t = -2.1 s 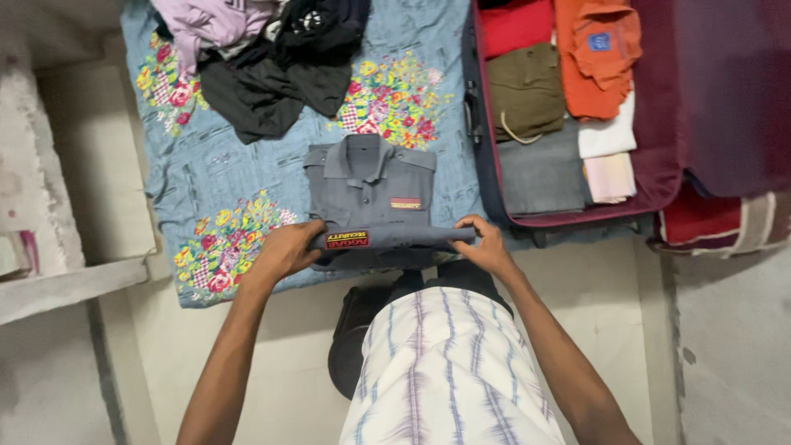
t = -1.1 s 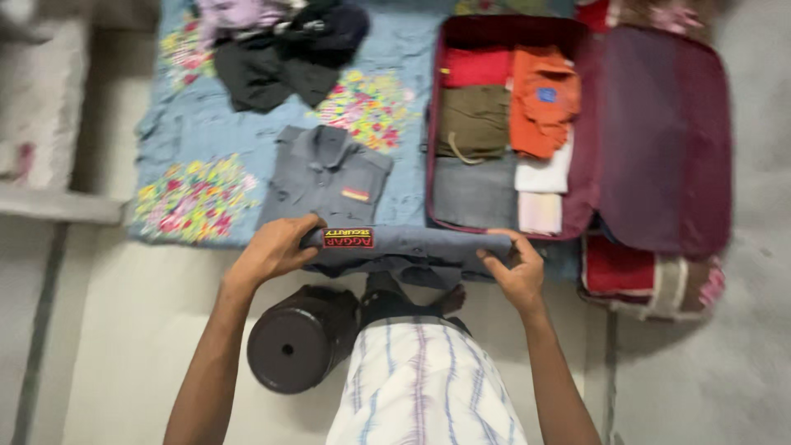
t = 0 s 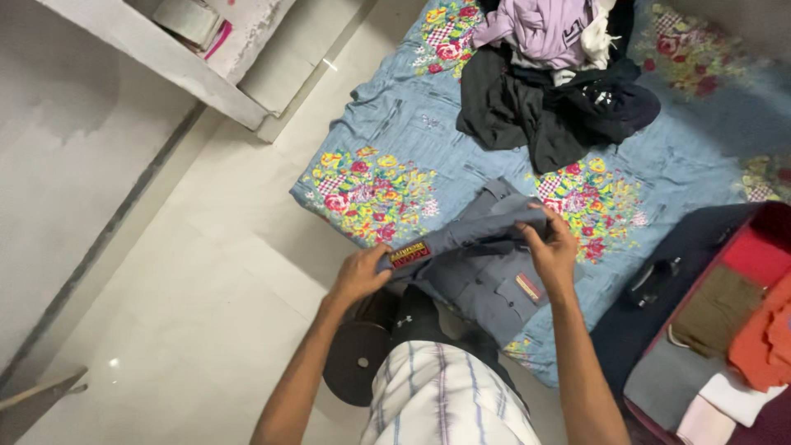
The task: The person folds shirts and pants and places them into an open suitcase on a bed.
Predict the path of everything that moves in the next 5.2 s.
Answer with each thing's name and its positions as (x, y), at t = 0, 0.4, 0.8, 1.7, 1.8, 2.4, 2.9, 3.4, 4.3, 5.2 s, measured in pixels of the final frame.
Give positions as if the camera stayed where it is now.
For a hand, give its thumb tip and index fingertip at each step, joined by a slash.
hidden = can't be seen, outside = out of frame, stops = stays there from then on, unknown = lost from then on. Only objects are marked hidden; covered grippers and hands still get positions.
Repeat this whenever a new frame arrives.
dark blue-grey folded uniform shirt: (463, 242) (443, 195) (411, 159) stops
light grey folded uniform shirt: (501, 287) (501, 287) (501, 287) (493, 247) (495, 246) (486, 252) (490, 255) (493, 254) (504, 255) outside
left hand: (388, 270)/(389, 250) (394, 239)/(386, 222) (370, 198)/(361, 191) (422, 263)/(408, 243) (423, 261)/(409, 244) (414, 255)/(400, 248) (474, 207)/(460, 182) (484, 205)/(471, 191) (483, 211)/(482, 197) (533, 357)/(560, 355)
right hand: (521, 226)/(532, 207) (473, 153)/(479, 136) (428, 111)/(433, 98) (498, 301)/(512, 317) (496, 304)/(510, 321) (491, 321)/(492, 331) (539, 285)/(557, 298) (543, 266)/(549, 272) (547, 288)/(554, 287) outside

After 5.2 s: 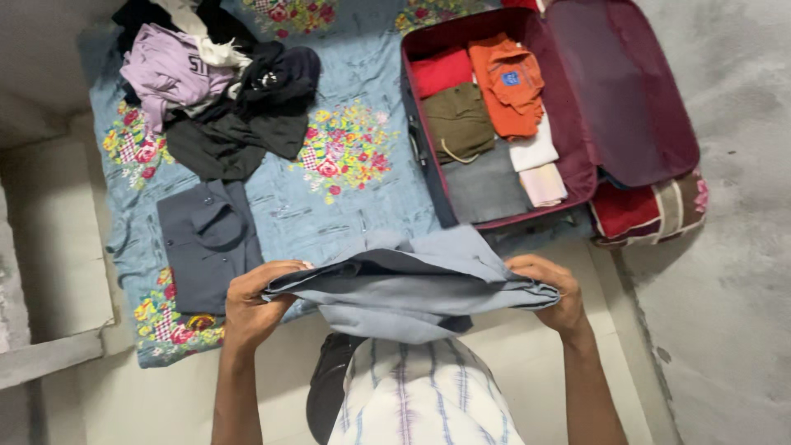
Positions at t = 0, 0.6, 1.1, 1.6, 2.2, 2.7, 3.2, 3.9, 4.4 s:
light grey folded uniform shirt: (408, 287) (539, 277) (597, 179) (595, 122) (551, 110) (526, 93) (483, 86) (472, 85) (471, 110)
left hand: (298, 291)/(301, 274) (423, 268)/(426, 253) (489, 194)/(492, 176) (515, 150)/(516, 134) (480, 132)/(477, 121) (459, 107)/(456, 98) (429, 81)/(426, 78) (420, 82)/(412, 75) (411, 103)/(398, 97)
right hand: (517, 289)/(512, 272) (641, 285)/(641, 271) (678, 189)/(679, 167) (661, 125)/(652, 110) (609, 103)/(599, 93) (583, 92)/(574, 82) (529, 67)/(520, 60) (508, 73)/(498, 57) (501, 76)/(502, 60)

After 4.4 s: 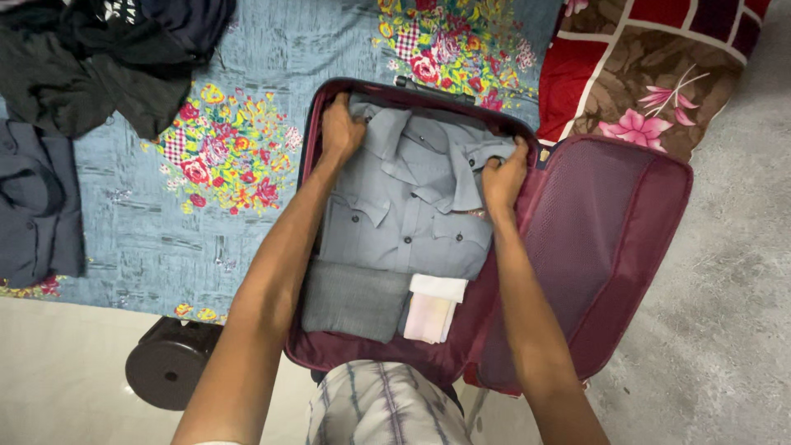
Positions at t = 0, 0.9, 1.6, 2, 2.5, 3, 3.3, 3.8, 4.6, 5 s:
left hand: (357, 118)/(346, 93) (400, 136)/(387, 113) (400, 140)/(382, 114) (403, 164)/(389, 163) (403, 167)/(386, 168) (415, 170)/(415, 154) (396, 176)/(402, 161) (409, 167)/(414, 156) (349, 220)/(339, 200) (336, 242)/(307, 223)
right hand: (498, 160)/(519, 137) (457, 173)/(468, 162) (445, 155)/(476, 134) (433, 172)/(442, 156) (444, 171)/(451, 156) (445, 169)/(452, 154) (443, 169)/(451, 154) (441, 170)/(449, 154) (421, 193)/(455, 165) (446, 268)/(480, 255)

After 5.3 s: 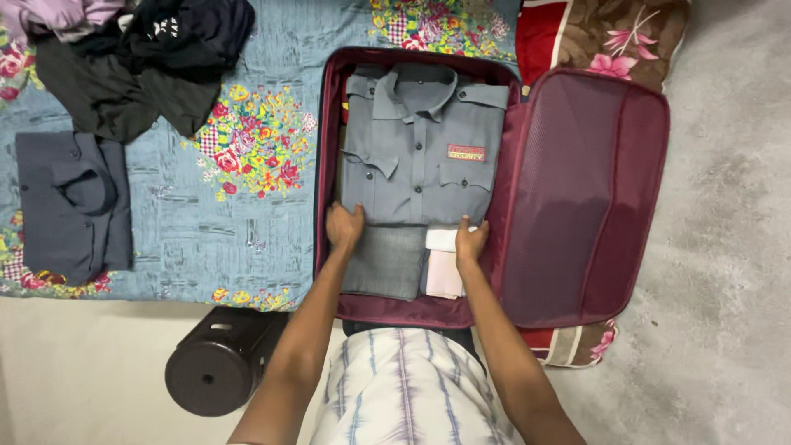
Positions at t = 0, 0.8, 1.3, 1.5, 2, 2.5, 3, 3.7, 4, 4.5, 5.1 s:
light grey folded uniform shirt: (419, 148) (421, 147) (418, 142) (423, 129) stops
left hand: (359, 205)/(338, 206) (351, 193)/(337, 190) (355, 212)/(332, 189) (367, 205)/(341, 181) (393, 109)/(370, 74) (391, 103)/(367, 69) (390, 129)/(367, 90) (362, 249)/(348, 211) (363, 262)/(354, 226) (372, 269)/(362, 243) (379, 323)/(365, 299)
right hand: (465, 213)/(489, 217) (470, 213)/(479, 214) (471, 216)/(481, 222) (466, 224)/(488, 222) (458, 115)/(478, 89) (453, 106)/(476, 79) (454, 136)/(478, 109) (444, 256)/(470, 229) (447, 266)/(472, 242) (442, 274)/(460, 257) (433, 318)/(436, 309)

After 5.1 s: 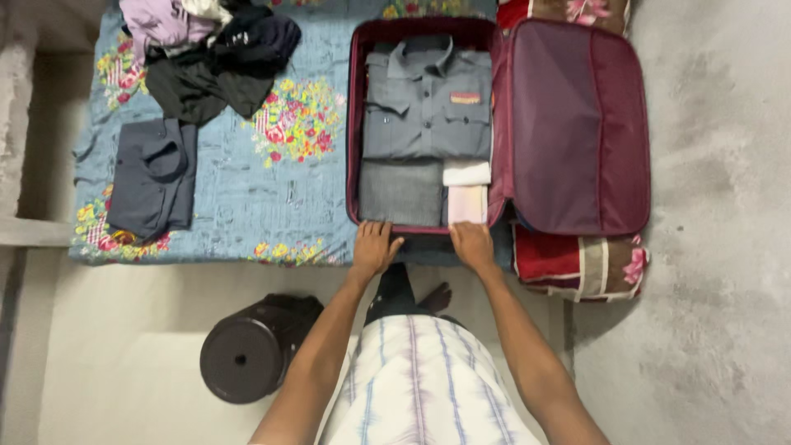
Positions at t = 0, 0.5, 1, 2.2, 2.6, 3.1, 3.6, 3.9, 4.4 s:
light grey folded uniform shirt: (428, 100) (428, 100) (428, 100) (428, 100) (428, 100) (428, 111) (437, 96) (451, 70) (435, 97)
left hand: (402, 240)/(388, 222) (400, 238)/(390, 215) (396, 229)/(389, 222) (398, 184)/(393, 187) (378, 159)/(379, 168) (370, 165)/(365, 171) (376, 170)/(368, 176) (374, 169)/(367, 174) (370, 167)/(370, 173)
right hand: (451, 229)/(453, 226) (452, 223)/(454, 219) (452, 217)/(455, 220) (452, 193)/(456, 196) (467, 171)/(467, 178) (473, 169)/(474, 177) (449, 123)/(453, 119) (454, 134)/(466, 131) (464, 166)/(481, 174)

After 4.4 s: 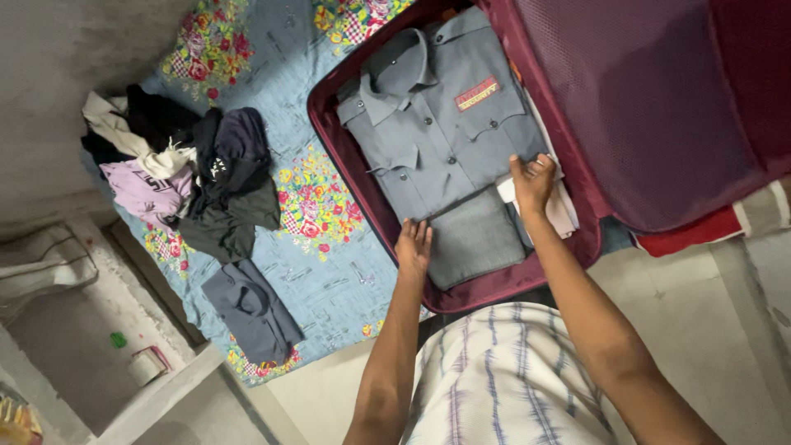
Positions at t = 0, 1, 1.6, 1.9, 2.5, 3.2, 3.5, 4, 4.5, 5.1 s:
light grey folded uniform shirt: (431, 125) (412, 115) stops
left hand: (405, 220)/(408, 217) (403, 222)/(413, 218) (439, 245)/(441, 241) (457, 267)/(451, 255) (476, 309)/(462, 299) (491, 320)/(463, 302) (486, 333)/(461, 310) (424, 350)/(402, 326) (379, 378)/(361, 357) (348, 359)/(326, 340)
right hand: (512, 159)/(539, 152) (508, 157)/(523, 153) (492, 219)/(507, 204) (486, 261)/(492, 244) (497, 292)/(501, 281) (511, 303)/(507, 290) (495, 311)/(493, 297) (411, 372)/(408, 356) (367, 388)/(362, 372) (337, 365)/(328, 349)

